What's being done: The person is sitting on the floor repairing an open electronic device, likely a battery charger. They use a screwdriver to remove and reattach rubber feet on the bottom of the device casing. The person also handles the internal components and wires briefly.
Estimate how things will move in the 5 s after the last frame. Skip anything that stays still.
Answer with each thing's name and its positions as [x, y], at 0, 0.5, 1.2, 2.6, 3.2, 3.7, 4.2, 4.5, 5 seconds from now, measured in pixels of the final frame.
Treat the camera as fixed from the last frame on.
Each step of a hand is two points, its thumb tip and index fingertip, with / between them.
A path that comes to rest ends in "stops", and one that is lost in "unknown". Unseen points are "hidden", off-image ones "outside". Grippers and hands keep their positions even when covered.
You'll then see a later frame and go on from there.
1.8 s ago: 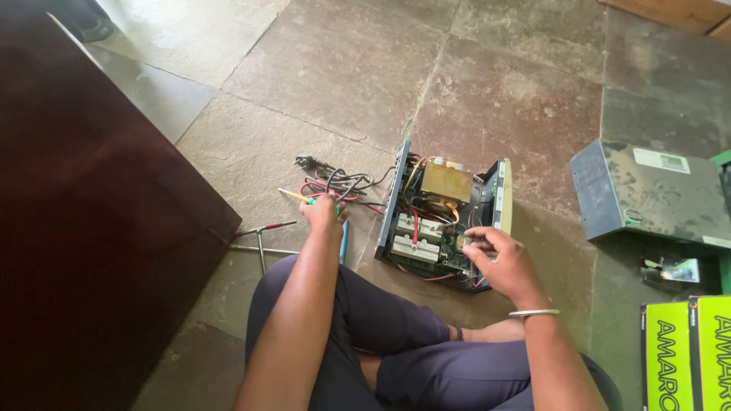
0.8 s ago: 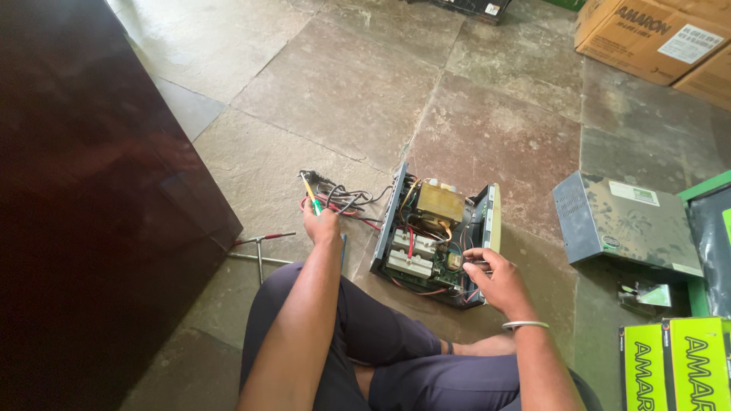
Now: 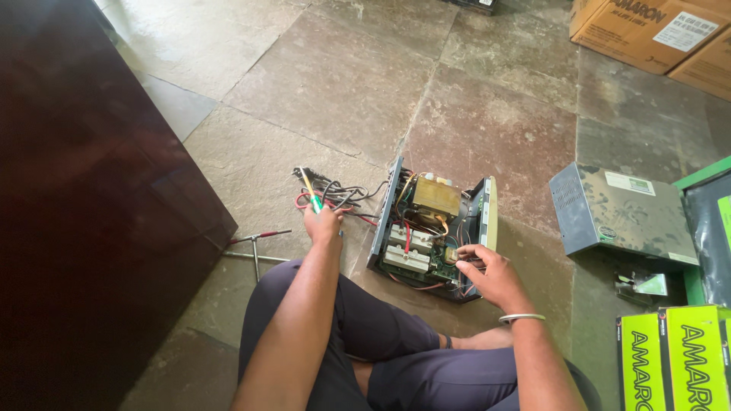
green-handled screwdriver with yellow shaft: [313, 196] [295, 197] [321, 211] stops
left hand: [327, 206]/[320, 199] [303, 201]/[284, 205] [356, 199]/[356, 203] [353, 208]/[338, 214] [374, 212]/[347, 213] [377, 214]/[349, 212] [379, 214]/[352, 210] stops
right hand: [460, 264]/[461, 252] [478, 255]/[484, 237] [511, 234]/[490, 251] [501, 248]/[509, 258] [508, 249]/[509, 258] [486, 264]/[494, 268] [492, 259]/[511, 257] [485, 265]/[503, 265] [490, 259]/[513, 254]

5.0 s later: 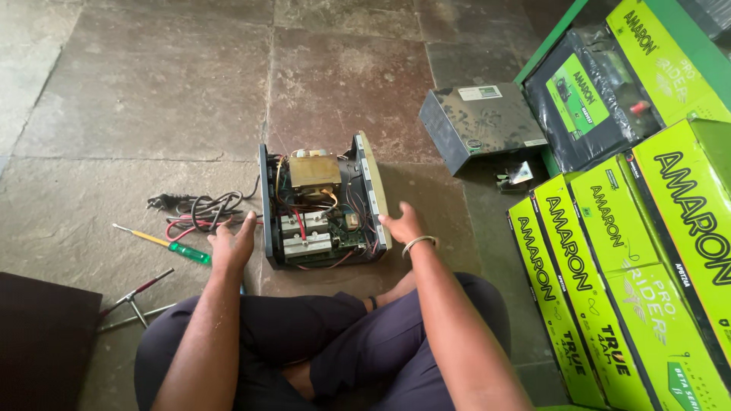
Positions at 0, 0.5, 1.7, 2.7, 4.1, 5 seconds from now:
left hand: [253, 216]/[225, 221] [252, 216]/[224, 222] [253, 223]/[228, 228] [262, 225]/[233, 226] [267, 230]/[237, 228] [268, 227]/[238, 223]
right hand: [381, 216]/[400, 202] [386, 207]/[385, 207] [439, 172]/[404, 172] [379, 205]/[427, 198] [392, 201]/[393, 216] [375, 218]/[428, 196]

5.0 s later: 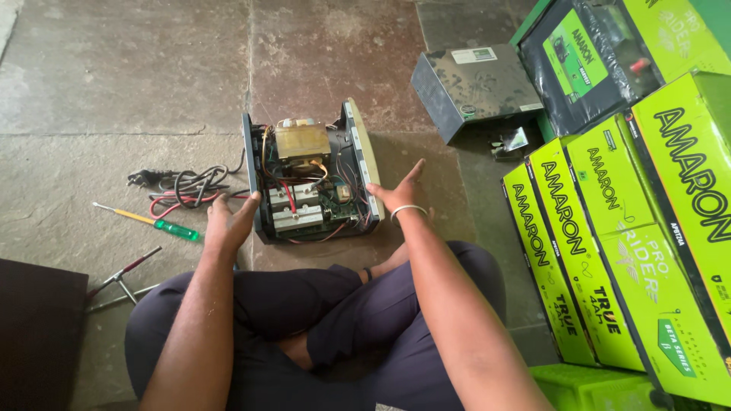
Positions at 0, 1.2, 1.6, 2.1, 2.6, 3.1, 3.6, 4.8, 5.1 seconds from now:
left hand: [259, 197]/[226, 193] [259, 198]/[228, 198] [261, 198]/[228, 198] [262, 198]/[229, 198] [256, 202]/[222, 202] [269, 216]/[251, 220] [272, 226]/[255, 235] [275, 246]/[254, 247] [270, 246]/[253, 249]
right hand: [369, 186]/[423, 164] [371, 186]/[411, 141] [370, 190]/[405, 154] [365, 186]/[394, 178] [358, 182]/[383, 203] [352, 189]/[369, 180] [360, 203]/[385, 173] [366, 232]/[391, 183] [371, 227]/[393, 184]

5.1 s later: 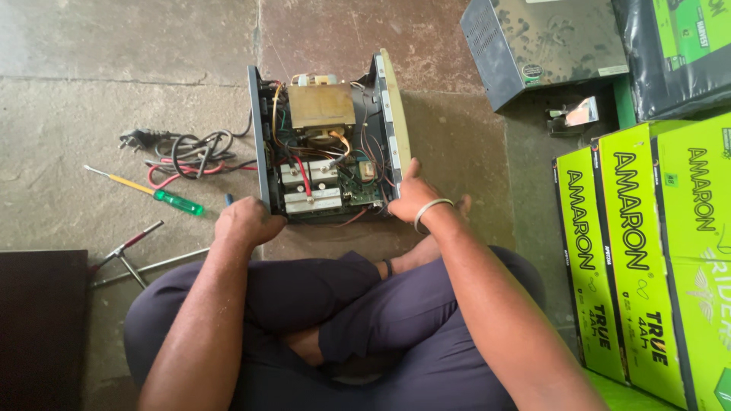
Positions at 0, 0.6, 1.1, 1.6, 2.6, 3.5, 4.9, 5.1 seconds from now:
open battery charger unit: [328, 143] [333, 135] [301, 28] [306, 27] outside stops
green-handled screwdriver with yellow shaft: [147, 191] [147, 191] [147, 191] [147, 188] [147, 183] [245, 94] [190, 44] [187, 36]
left hand: [281, 220]/[262, 220] [269, 191]/[244, 193] outside/[189, 10] outside [189, 165]/[157, 177] [251, 102]/[258, 101] [253, 48]/[260, 57] [255, 41]/[263, 51]
right hand: [395, 206]/[424, 156] [403, 160]/[420, 144] [431, 43]/[438, 13] [351, 187]/[348, 149] [346, 195]/[345, 162] [322, 155]/[326, 118] [262, 120]/[272, 96] [289, 93]/[260, 90]

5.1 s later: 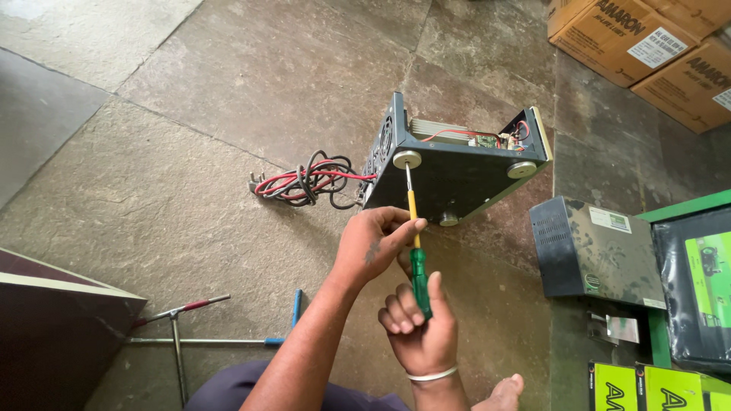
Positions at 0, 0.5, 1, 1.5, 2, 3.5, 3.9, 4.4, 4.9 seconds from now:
green-handled screwdriver with yellow shaft: [416, 242] [409, 239] [406, 240] [417, 243] [413, 244] [419, 241] [418, 240] [401, 237] [399, 237]
left hand: [420, 224]/[412, 224] [411, 209]/[404, 201] [392, 167]/[417, 127] [396, 167]/[418, 138] [394, 173]/[416, 139] [393, 197]/[399, 206] [392, 195]/[400, 201] [389, 189]/[396, 195] [388, 187]/[396, 184]
right hand: [431, 276]/[400, 256] [426, 270]/[392, 254] [382, 277]/[384, 265] [401, 263]/[369, 254] [401, 255]/[378, 238] [411, 226]/[388, 232] [410, 224]/[386, 229] [392, 228]/[378, 228] [398, 229]/[380, 237]

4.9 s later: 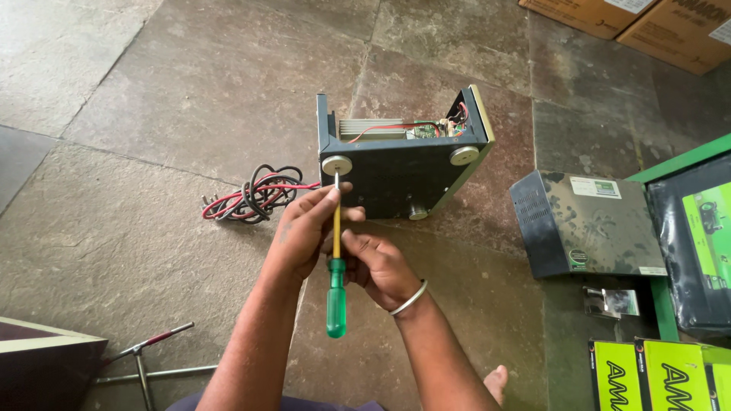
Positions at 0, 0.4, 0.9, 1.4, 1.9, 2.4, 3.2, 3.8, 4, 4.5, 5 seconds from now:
left hand: [335, 193]/[348, 186] [329, 191]/[345, 193] [337, 192]/[349, 202] [347, 200]/[351, 205] [349, 201]/[353, 204] [344, 197]/[352, 204] [336, 193]/[356, 202] [343, 194]/[348, 209] stops

